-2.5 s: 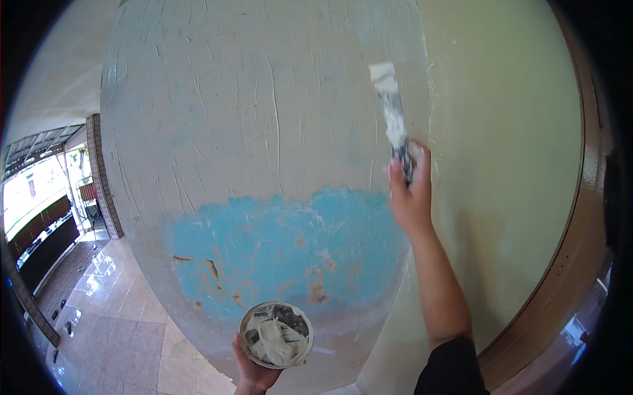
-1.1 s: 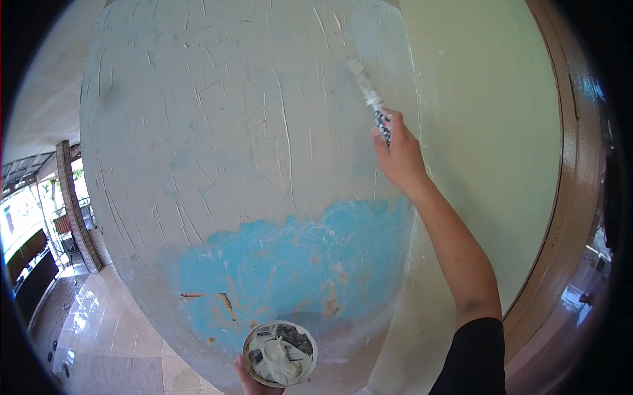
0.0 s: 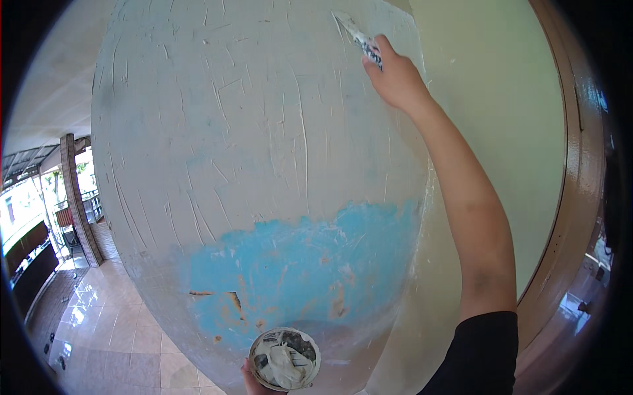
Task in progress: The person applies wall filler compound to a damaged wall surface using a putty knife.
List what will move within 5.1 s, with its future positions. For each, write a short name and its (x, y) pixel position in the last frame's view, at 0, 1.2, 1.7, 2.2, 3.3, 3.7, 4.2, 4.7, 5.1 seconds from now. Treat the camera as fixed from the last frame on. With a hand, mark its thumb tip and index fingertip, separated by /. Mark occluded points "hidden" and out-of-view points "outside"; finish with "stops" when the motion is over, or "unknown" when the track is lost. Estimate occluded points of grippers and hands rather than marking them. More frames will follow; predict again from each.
putty knife with patterned handle: (360, 40) (406, 91) (399, 137) (384, 161) (385, 154) (387, 283) (381, 305) (350, 364) (331, 383)
round tub of wall filler: (285, 359) (289, 358) (303, 356) (312, 357) (331, 351) (326, 352) (331, 357) (302, 381) (279, 394)
left hand: (242, 359)/(268, 347) (247, 356)/(274, 345) (263, 358)/(289, 343) (279, 361)/(298, 345) (294, 354)/(318, 339) (290, 356)/(315, 339) (297, 362)/(320, 344) (265, 385)/(294, 367) outside/(270, 379)
right hand: (367, 61)/(375, 47) (408, 111)/(416, 96) (402, 165)/(410, 146) (382, 190)/(389, 171) (384, 185)/(392, 167) (382, 306)/(391, 289) (386, 324)/(393, 304) (367, 372)/(364, 357) (358, 392)/(352, 377)

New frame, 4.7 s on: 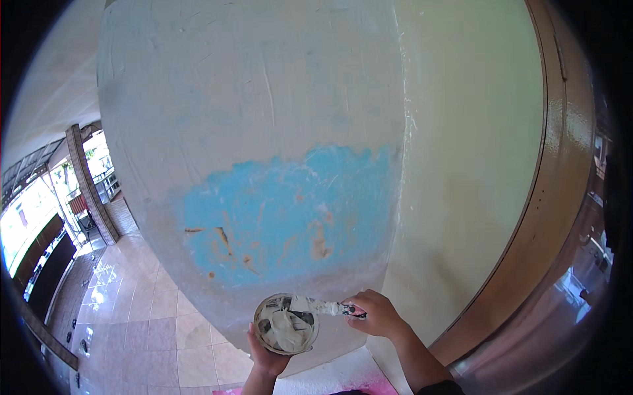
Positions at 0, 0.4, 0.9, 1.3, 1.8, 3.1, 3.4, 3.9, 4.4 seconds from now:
putty knife with patterned handle: (331, 309) (310, 325) (310, 323) (298, 316) (306, 334) (313, 341) (319, 332) (343, 300) (354, 269)
round tub of wall filler: (286, 324) (262, 335) (269, 344) (269, 342) (268, 340) (274, 348) (279, 344) (299, 317) (316, 297)
left hand: (250, 324)/(280, 310) (223, 334)/(257, 319) (230, 341)/(265, 329) (230, 340)/(263, 327) (234, 339)/(262, 326) (234, 344)/(270, 333) (239, 342)/(276, 330) (260, 318)/(295, 305) (279, 298)/(308, 285)
right hand: (348, 319)/(345, 304) (335, 338)/(330, 321) (341, 333)/(329, 318) (323, 320)/(313, 313) (334, 334)/(330, 331) (330, 348)/(325, 338) (337, 339)/(333, 327) (357, 307)/(354, 295) (370, 276)/(369, 262)

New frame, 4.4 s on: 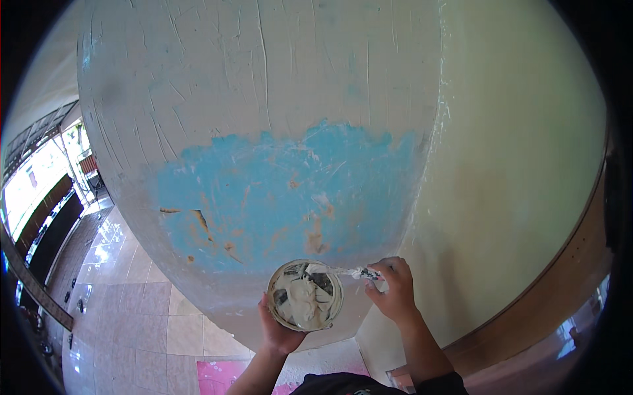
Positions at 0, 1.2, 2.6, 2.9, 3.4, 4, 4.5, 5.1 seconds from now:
putty knife with patterned handle: (352, 273) (409, 70) (397, 56) (387, 138) (384, 117) (386, 185) (405, 172) (420, 168)
round tub of wall filler: (305, 295) (277, 283) (282, 286) (283, 289) (288, 290) (283, 294) (289, 293) (296, 294)
left hand: (263, 292)/(299, 279) (236, 281)/(272, 266) (244, 281)/(279, 270) (246, 285)/(280, 275) (251, 285)/(285, 276) (243, 289)/(275, 277) (253, 290)/(284, 279) (260, 291)/(290, 279)
right hand: (369, 283)/(370, 268) (412, 104)/(425, 83) (396, 86)/(407, 68) (379, 169)/(392, 151) (378, 150)/(389, 131) (377, 211)/(389, 197) (396, 194)/(405, 183) (415, 194)/(431, 181)

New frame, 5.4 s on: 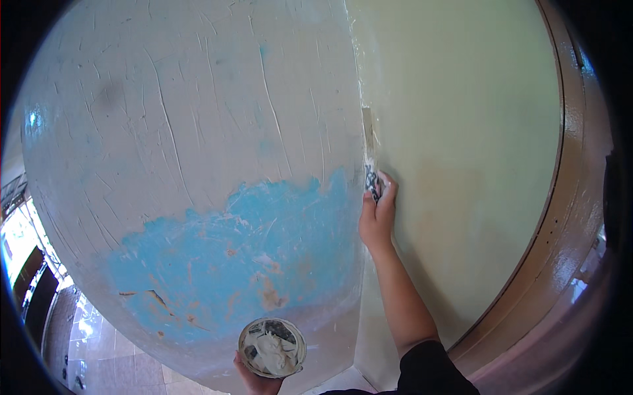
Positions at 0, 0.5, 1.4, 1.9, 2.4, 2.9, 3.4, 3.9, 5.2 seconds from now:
putty knife with patterned handle: (370, 158) (362, 224) (357, 165) (364, 252) (378, 222) (359, 222) (345, 209) (352, 167) (343, 293)
round tub of wall filler: (271, 348) (272, 347) (288, 350) (259, 352) (241, 346) (236, 363) (253, 362) (272, 356) (254, 358)
left hand: (235, 352)/(263, 334) (238, 352)/(266, 335) (249, 351)/(278, 333) (219, 358)/(250, 335) (197, 350)/(230, 329) (196, 368)/(227, 347) (213, 367)/(242, 347) (233, 362)/(260, 343) (215, 361)/(246, 342)
right hand: (366, 190)/(378, 173) (355, 251)/(367, 234) (352, 203)/(365, 182) (365, 279)/(376, 259) (377, 254)/(386, 231) (363, 246)/(369, 224) (347, 238)/(353, 217) (348, 202)/(355, 184) (345, 317)/(352, 297)

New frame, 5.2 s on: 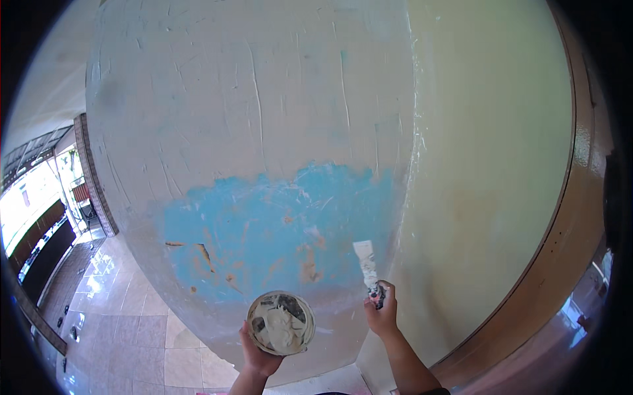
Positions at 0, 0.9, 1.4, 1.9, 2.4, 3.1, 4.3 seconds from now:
putty knife with patterned handle: (371, 276) (295, 225) (289, 46) (257, 96) (233, 105) (273, 213) (300, 246)
round tub of wall filler: (280, 324) (231, 295) (231, 298) (230, 309) (235, 315) (238, 319) (234, 291)
left hand: (243, 322)/(275, 309) (189, 300)/(223, 280) (192, 301)/(224, 283) (195, 310)/(225, 297) (200, 312)/(230, 303) (219, 319)/(233, 311) (202, 292)/(228, 281)
right hand: (368, 299)/(378, 282) (324, 245)/(315, 222) (306, 75)/(306, 50) (263, 137)/(265, 109) (240, 143)/(244, 120) (269, 240)/(274, 224) (303, 270)/(306, 253)

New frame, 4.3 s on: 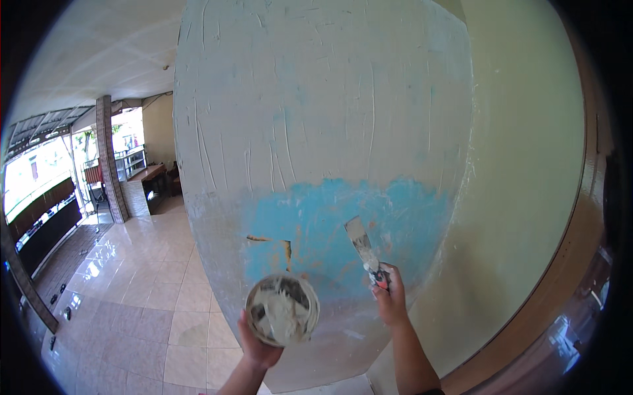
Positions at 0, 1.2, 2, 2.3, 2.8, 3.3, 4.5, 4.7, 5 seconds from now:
putty knife with patterned handle: (369, 257) (380, 296) (318, 319) (331, 272) (374, 135) (356, 96) (386, 123) (390, 146) (380, 147)
round tub of wall filler: (282, 309) (333, 323) (268, 334) (260, 334) (258, 331) (258, 333) (258, 334) stops
left hand: (240, 310)/(273, 295) (287, 326)/(325, 307) (219, 329)/(263, 314) (212, 326)/(258, 315) (212, 324)/(255, 314) (215, 326)/(256, 315) (217, 327)/(257, 318) stops
right hand: (372, 284)/(375, 264) (405, 306)/(408, 293) (344, 324)/(336, 326) (338, 298)/(337, 284) (381, 179)/(384, 158) (357, 145)/(367, 116) (391, 162)/(402, 140) (393, 184)/(403, 163) (384, 188)/(393, 166)

